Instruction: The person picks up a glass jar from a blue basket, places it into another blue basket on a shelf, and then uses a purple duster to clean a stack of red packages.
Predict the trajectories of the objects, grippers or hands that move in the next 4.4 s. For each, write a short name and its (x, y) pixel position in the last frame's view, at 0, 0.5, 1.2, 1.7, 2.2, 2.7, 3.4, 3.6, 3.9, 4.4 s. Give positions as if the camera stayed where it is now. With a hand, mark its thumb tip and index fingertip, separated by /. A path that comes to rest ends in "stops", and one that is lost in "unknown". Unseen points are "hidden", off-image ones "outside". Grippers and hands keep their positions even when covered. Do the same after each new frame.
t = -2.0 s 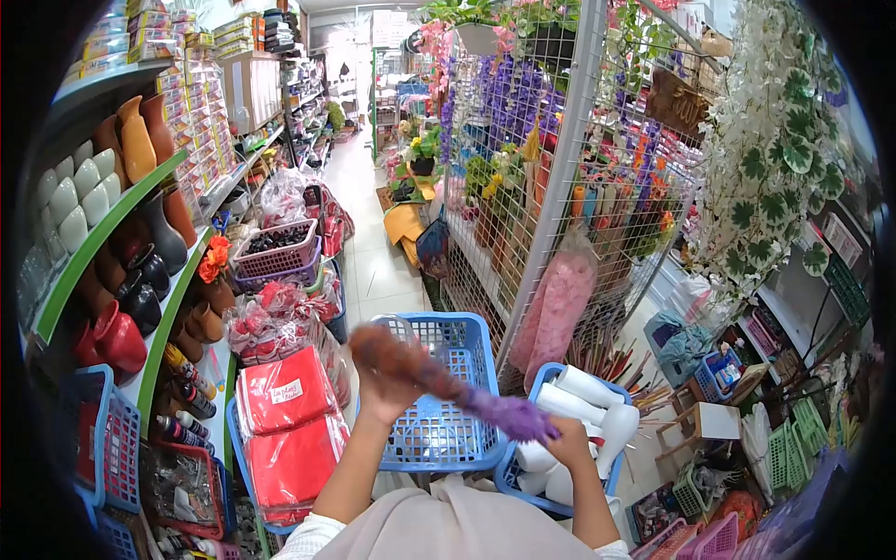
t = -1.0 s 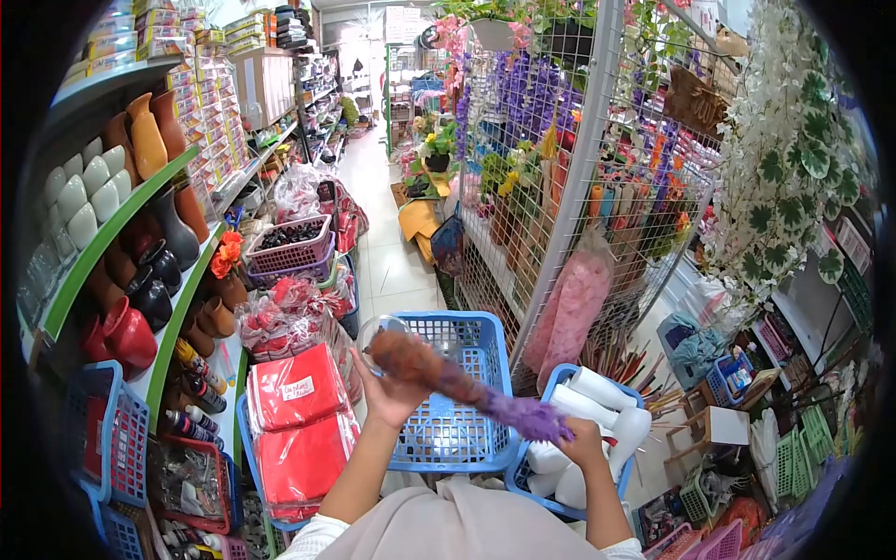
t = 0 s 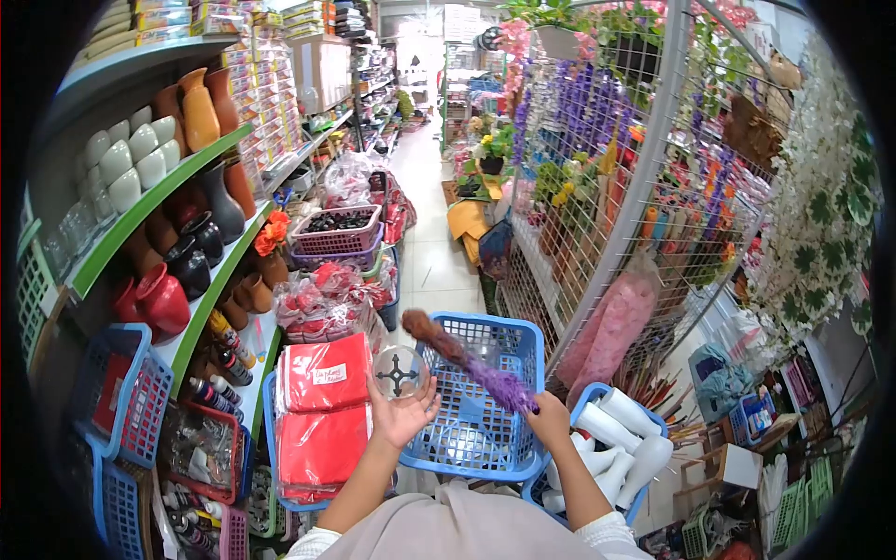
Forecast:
clear glass jar with black insert: (398, 374) (346, 395) (165, 502) hidden hidden hidden hidden hidden hidden hidden
left hand: (363, 371)/(419, 370) (309, 395)/(357, 386) (163, 520)/(161, 498) unknown
right hand: (525, 408)/(533, 404) (476, 405)/(501, 365) (187, 529)/(159, 482) unknown

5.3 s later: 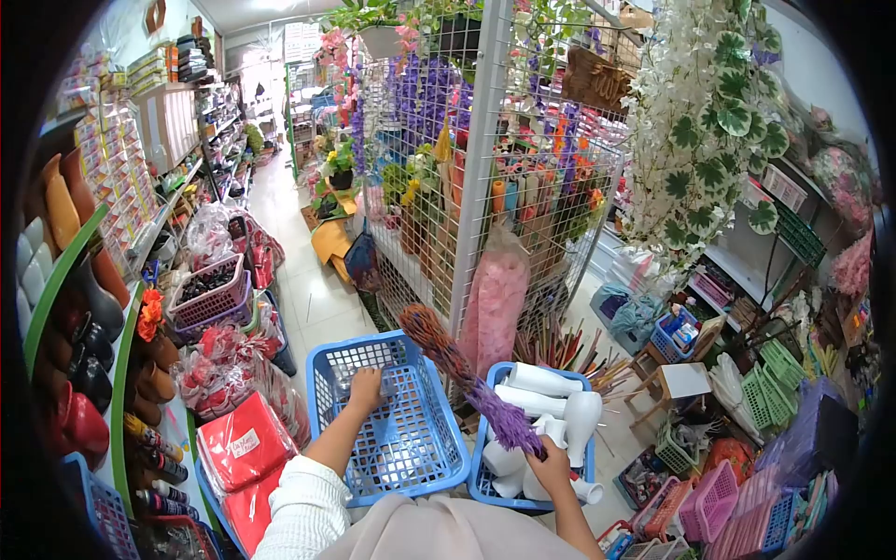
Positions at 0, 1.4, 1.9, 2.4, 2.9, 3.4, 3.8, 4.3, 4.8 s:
purple and brown feather duster: (473, 388) (404, 414) (409, 404) (418, 412) (421, 426) (422, 430) (432, 419) (421, 434) (401, 433)
clear glass jar: (364, 364) (354, 423) (346, 412) (325, 418) (306, 418) (310, 418) (311, 415) (312, 419) (317, 439)
left hand: (385, 397)/(378, 371) (350, 419)/(356, 411) (335, 419)/(342, 408) (317, 422)/(320, 403) (311, 423)/(304, 402) (312, 425)/(308, 403) (316, 422)/(302, 403) (317, 425)/(305, 404) (346, 437)/(310, 410)
right hand: (525, 453)/(534, 443) (476, 462)/(483, 458) (485, 461)/(491, 459) (496, 464)/(500, 460) (505, 463)/(511, 460) (505, 468)/(510, 463) (509, 466)/(513, 462) (506, 468)/(511, 463) (495, 462)/(496, 452)

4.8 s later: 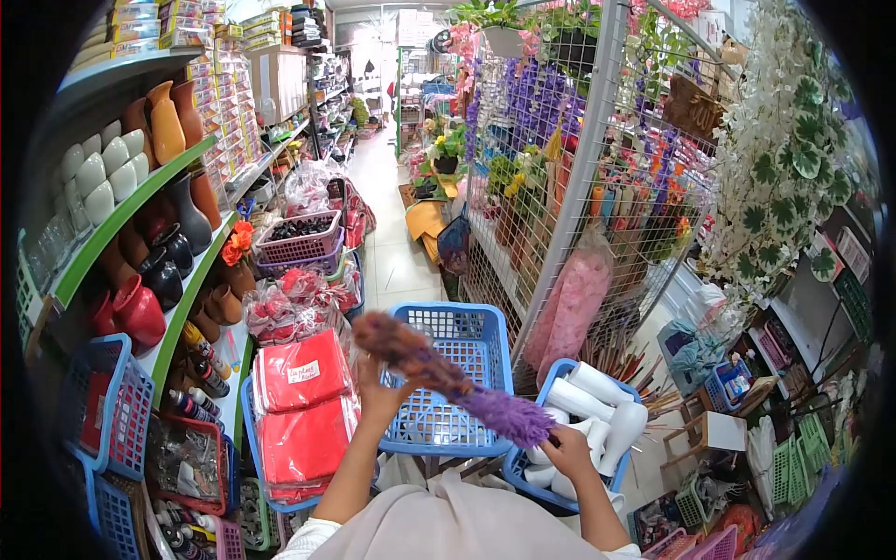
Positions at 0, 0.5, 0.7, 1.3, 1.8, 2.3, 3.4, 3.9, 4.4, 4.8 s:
purple and brown feather duster: (462, 393) (464, 381) (472, 367) (458, 385) (455, 389) (442, 400) (503, 348) (453, 376) (453, 389) (456, 396)
clear glass jar: (395, 364) (397, 363) (402, 359) (395, 367) (401, 350) (396, 347) (383, 345) (403, 364) (398, 363) (406, 349)
left hand: (415, 378)/(390, 344) (409, 377)/(385, 343) (412, 377)/(388, 346) (414, 382)/(386, 351) (414, 378)/(378, 348) (408, 374)/(367, 343) (380, 362)/(368, 339) (386, 377)/(398, 363) (371, 353)/(408, 349) (362, 353)/(410, 341)
right hand: (541, 438)/(544, 430) (531, 437)/(536, 433) (533, 431)/(538, 428) (533, 437)/(537, 430) (517, 439)/(525, 435) (515, 446)/(524, 442) (541, 427)/(545, 426) (503, 445)/(508, 447) (511, 452)/(517, 448) (525, 444)/(531, 437)

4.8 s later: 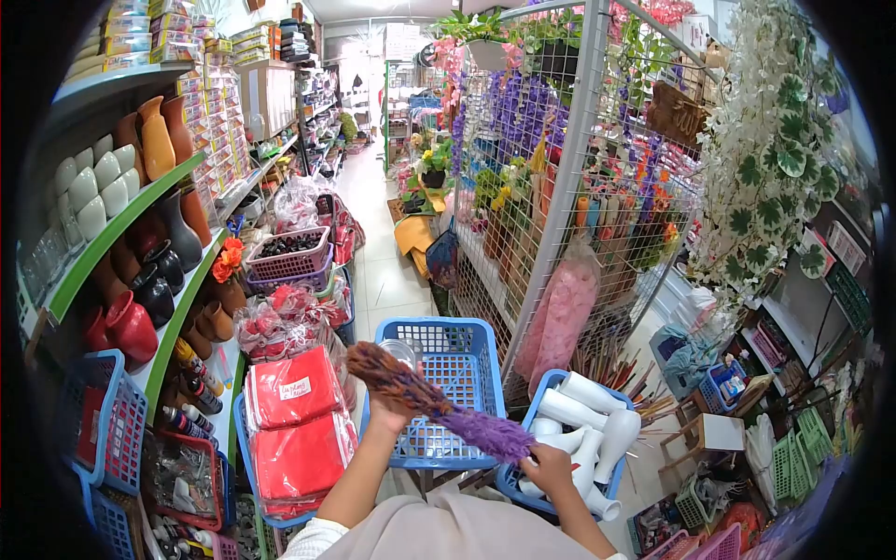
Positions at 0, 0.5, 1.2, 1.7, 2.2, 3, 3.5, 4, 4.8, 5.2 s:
purple and brown feather duster: (445, 410) (462, 400) (451, 425) (459, 414) (456, 412) (407, 367) (388, 374) stops
clear glass jar: (395, 364) (393, 372) (402, 366) (416, 368) (414, 372) (296, 436) (218, 539) hidden hidden hidden
left hand: (352, 369)/(399, 356) (359, 366)/(407, 367) (382, 369)/(419, 368) (393, 371)/(426, 367) (382, 369)/(431, 376) (262, 436)/(295, 423) (246, 551)/(201, 533) unknown
right hand: (517, 455)/(523, 448) (530, 448)/(537, 444) (529, 457)/(534, 452) (529, 460)/(535, 454) (531, 453)/(537, 450) (440, 398)/(453, 370) outside/(197, 508) unknown

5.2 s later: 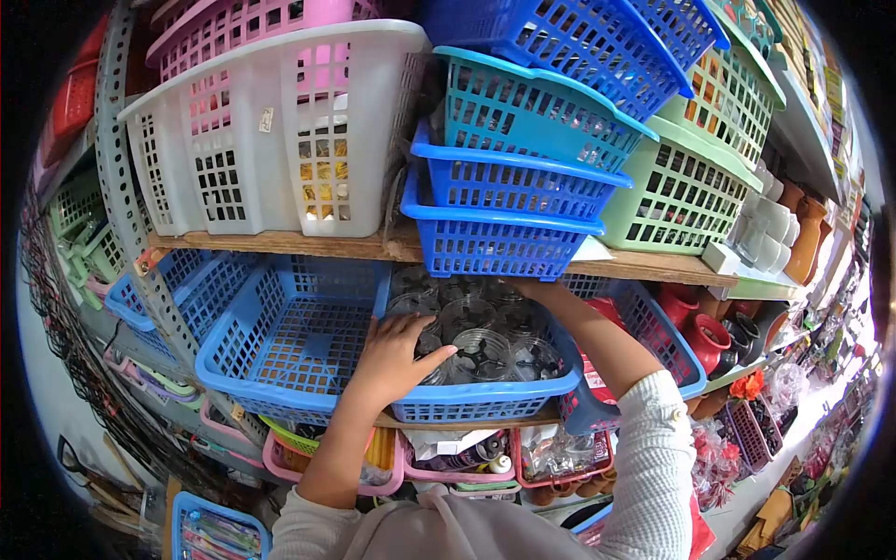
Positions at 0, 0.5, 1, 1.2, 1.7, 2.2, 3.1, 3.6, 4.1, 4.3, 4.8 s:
left hand: (450, 352)/(427, 317) (451, 352)/(434, 323) (526, 460)/(535, 457) (595, 541)/(605, 539) outside outside outside outside unknown
right hand: (489, 276)/(496, 248) (514, 284)/(535, 254) (579, 504)/(586, 493) outside unknown

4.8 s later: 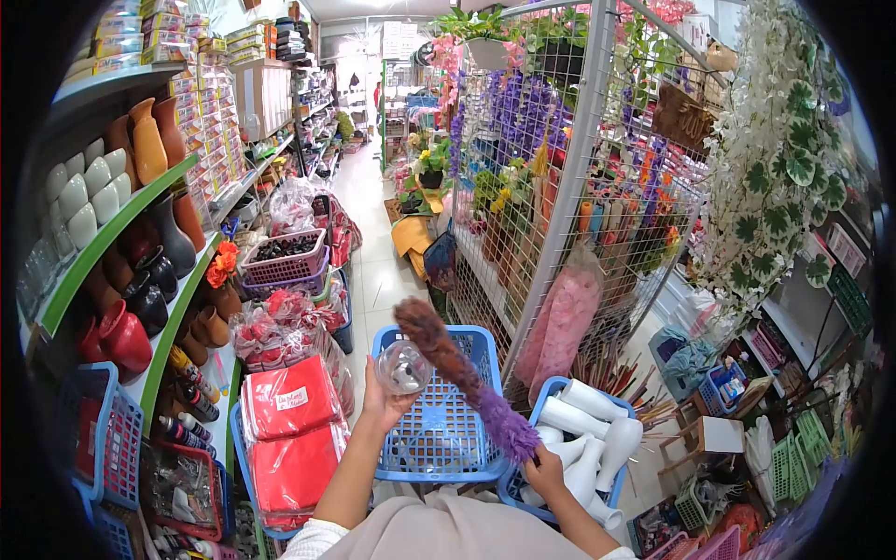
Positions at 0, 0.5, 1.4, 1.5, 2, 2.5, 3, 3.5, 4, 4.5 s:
purple and brown feather duster: (473, 388) (460, 395) (462, 401) (458, 413) (461, 408) (504, 364) (465, 401) (474, 385) (454, 408) (469, 391)
clear glass jar: (403, 368) (402, 373) (395, 374) (399, 366) (395, 372) (405, 373) (401, 386) (407, 378) (394, 386) (395, 376)
left hand: (366, 356)/(400, 350) (376, 357)/(408, 349) (366, 357)/(398, 352) (366, 359)/(399, 353) (386, 372)/(402, 355) (408, 386)/(392, 359) (416, 405)/(389, 369) (415, 405)/(391, 366) (409, 403)/(380, 367) (408, 401)/(372, 369)
right hand: (522, 457)/(524, 445) (516, 455)/(518, 443) (523, 457)/(524, 445) (523, 460)/(524, 448) (523, 459)/(524, 448) (543, 441)/(547, 431) (544, 451)/(551, 449) (541, 443)/(546, 441) (534, 450)/(539, 445) (534, 449)/(537, 439)

